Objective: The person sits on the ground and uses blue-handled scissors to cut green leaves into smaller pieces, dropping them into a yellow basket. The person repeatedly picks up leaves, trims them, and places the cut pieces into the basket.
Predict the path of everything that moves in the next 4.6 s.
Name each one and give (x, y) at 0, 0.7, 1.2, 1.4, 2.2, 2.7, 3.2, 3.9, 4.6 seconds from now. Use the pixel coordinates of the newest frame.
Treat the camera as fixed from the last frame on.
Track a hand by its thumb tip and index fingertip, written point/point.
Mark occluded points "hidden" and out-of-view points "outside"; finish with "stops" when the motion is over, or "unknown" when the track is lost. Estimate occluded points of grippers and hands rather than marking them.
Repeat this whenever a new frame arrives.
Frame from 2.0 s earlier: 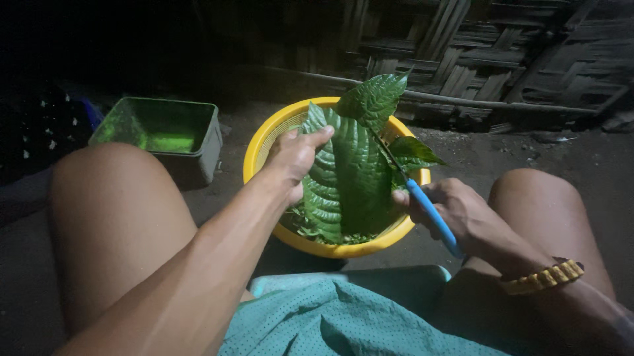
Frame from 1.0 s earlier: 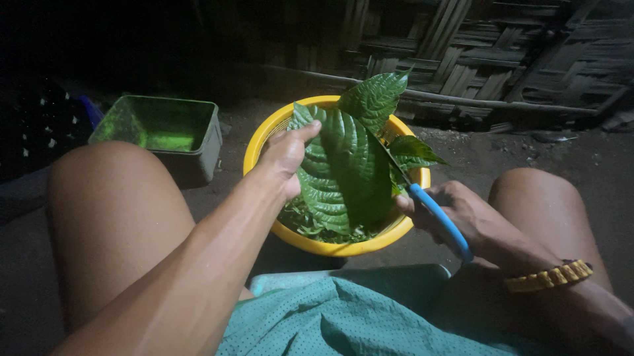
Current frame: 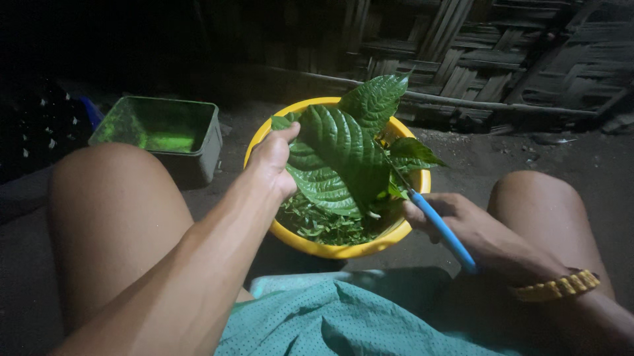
blue-handled scissors: (414, 195) (412, 191) (410, 191) (422, 186) (408, 184) (408, 179) (397, 145) (449, 133) (415, 181)
large glossy green leaves: (335, 160) (331, 154) (328, 149) (329, 156) (340, 167) (338, 172) (341, 187) (381, 119) (320, 136)
left hand: (298, 124)/(307, 128) (289, 125)/(303, 125) (287, 128)/(300, 129) (289, 123)/(301, 126) (317, 125)/(308, 130) (333, 127)/(331, 131) (351, 150)/(348, 148) (314, 131)/(333, 186) (300, 134)/(304, 134)
right hand: (410, 209)/(412, 214) (405, 203)/(417, 225) (401, 205)/(409, 226) (414, 193)/(411, 210) (400, 192)/(399, 211) (403, 182)/(404, 209) (384, 165)/(391, 188) (419, 127)/(407, 129) (394, 203)/(407, 224)

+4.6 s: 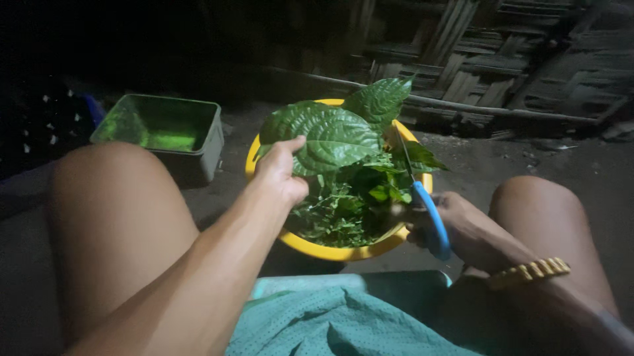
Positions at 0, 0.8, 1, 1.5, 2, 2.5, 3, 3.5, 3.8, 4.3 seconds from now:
blue-handled scissors: (417, 185) (413, 201) (406, 201) (404, 202) (415, 189) (419, 188) (420, 185) (409, 184) (412, 180) (415, 175)
large glossy green leaves: (322, 138) (322, 139) (321, 141) (322, 141) (324, 143) (331, 147) (336, 153) (343, 159) (343, 159) (346, 167)
left hand: (303, 137)/(306, 136) (302, 139)/(304, 142) (304, 139)/(304, 140) (306, 140)/(299, 149) (306, 140)/(309, 143) (314, 143)/(315, 146) (320, 144)/(323, 145) (331, 152)/(326, 149) (335, 154)/(326, 153) (340, 160)/(331, 164)
right hand: (396, 206)/(408, 227) (406, 184)/(404, 229) (407, 187)/(402, 232) (406, 189)/(406, 232) (407, 191)/(417, 228) (408, 191)/(424, 230) (411, 194)/(429, 223) (397, 189)/(415, 222) (404, 182)/(413, 212) (406, 185)/(421, 206)

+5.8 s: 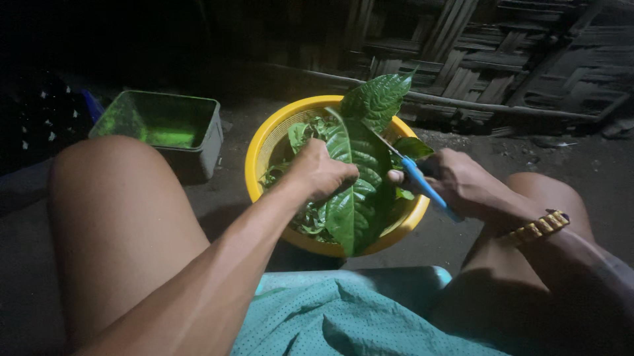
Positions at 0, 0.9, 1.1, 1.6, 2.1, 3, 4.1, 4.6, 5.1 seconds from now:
blue-handled scissors: (406, 161) (420, 161) (421, 158) (421, 163) (416, 167) (419, 177) stops
large glossy green leaves: (353, 185) (346, 199) (344, 200) (341, 199) (339, 198) (340, 199) (338, 199) (340, 193) (351, 184)
left hand: (355, 174)/(337, 174) (361, 173)/(351, 171) (360, 172)/(348, 168) (359, 172)/(347, 165) (356, 171)/(344, 158) (356, 172)/(339, 160) (355, 168)/(338, 158) (352, 163)/(343, 160) (351, 155)/(350, 155)
right hand: (400, 176)/(415, 191) (430, 142)/(417, 203) (430, 153)/(429, 193) (430, 149)/(420, 198) (426, 152)/(418, 205) (417, 171)/(422, 215) (428, 189)/(427, 221) (425, 181)/(431, 224) (414, 191)/(419, 218)

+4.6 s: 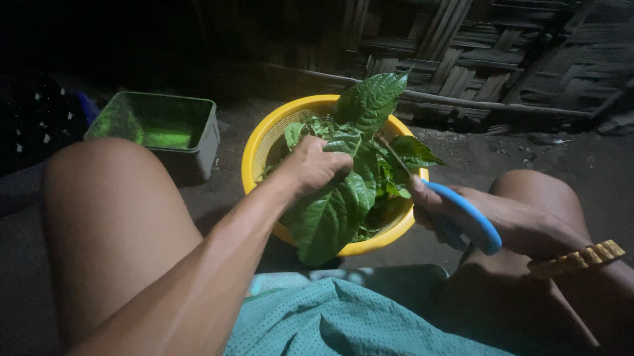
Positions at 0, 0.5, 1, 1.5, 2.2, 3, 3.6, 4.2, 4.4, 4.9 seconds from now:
blue-handled scissors: (417, 182) (415, 179) (416, 170) (417, 175) (393, 127) (399, 150) (394, 179) (385, 183) (384, 191) (390, 184)
large glossy green leaves: (336, 195) (347, 186) (351, 187) (352, 186) (354, 198) (334, 151) (314, 151) stops
left hand: (348, 164)/(339, 162) (346, 157)/(346, 156) (349, 158)/(346, 157) (349, 152)/(330, 150) (366, 180)/(361, 170) (345, 145)/(349, 154) (322, 157)/(317, 152) (326, 157)/(324, 160) stops
right hand: (420, 181)/(428, 225) (409, 191)/(416, 218) (409, 179)/(428, 204) (410, 185)/(426, 209) (385, 152)/(385, 153) (369, 165)/(361, 172) (387, 177)/(390, 219) (373, 185)/(391, 226) (376, 189)/(380, 228) (377, 193)/(391, 217)

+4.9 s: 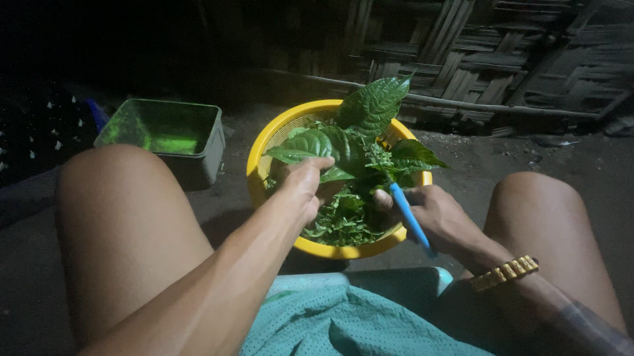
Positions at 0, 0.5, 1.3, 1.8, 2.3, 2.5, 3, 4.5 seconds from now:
blue-handled scissors: (393, 187) (397, 187) (392, 194) (395, 190) (394, 193) (393, 188) (397, 187) (377, 182)
large glossy green leaves: (319, 154) (324, 154) (327, 153) (329, 156) (327, 164) (334, 166) (338, 173) (327, 186)
left hand: (332, 161)/(328, 159) (335, 164)/(322, 164) (337, 161)/(321, 166) (338, 166)/(326, 171) (339, 174)/(310, 178) (345, 178)/(331, 183) (348, 194)/(340, 200) (325, 178)/(322, 177)
right hand: (381, 196)/(394, 220) (379, 205)/(402, 216) (380, 200)/(396, 231) (390, 190)/(399, 229) (385, 192)/(399, 231) (380, 189)/(394, 226) (386, 192)/(401, 228) (367, 187)/(382, 220)

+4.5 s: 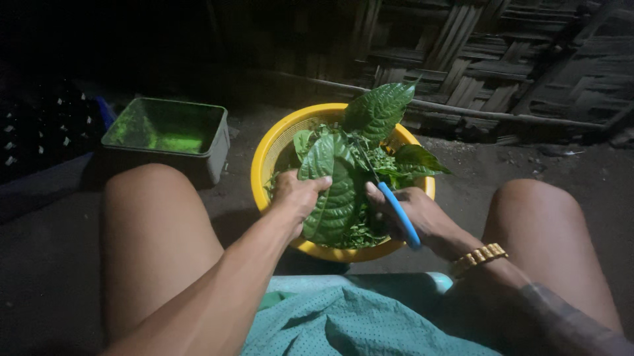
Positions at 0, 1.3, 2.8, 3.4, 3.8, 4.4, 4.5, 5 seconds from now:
blue-handled scissors: (381, 186) (367, 167) (383, 189) (382, 193) (385, 190) (379, 197) (375, 199) (379, 192)
large glossy green leaves: (332, 188) (331, 187) (327, 179) (323, 177) (319, 173) (316, 173) (318, 174) (322, 177)
left hand: (330, 180)/(327, 179) (329, 180)/(325, 176) (323, 172)/(307, 171) (317, 165)/(318, 161) (314, 165)/(312, 164) (308, 164)/(300, 169) (308, 165)/(299, 172) (319, 166)/(310, 161)
right hand: (372, 190)/(385, 224) (358, 170)/(376, 198) (375, 197)/(389, 221) (375, 202)/(387, 218) (376, 195)/(389, 216) (367, 205)/(383, 226) (363, 207)/(379, 225) (368, 197)/(386, 228)

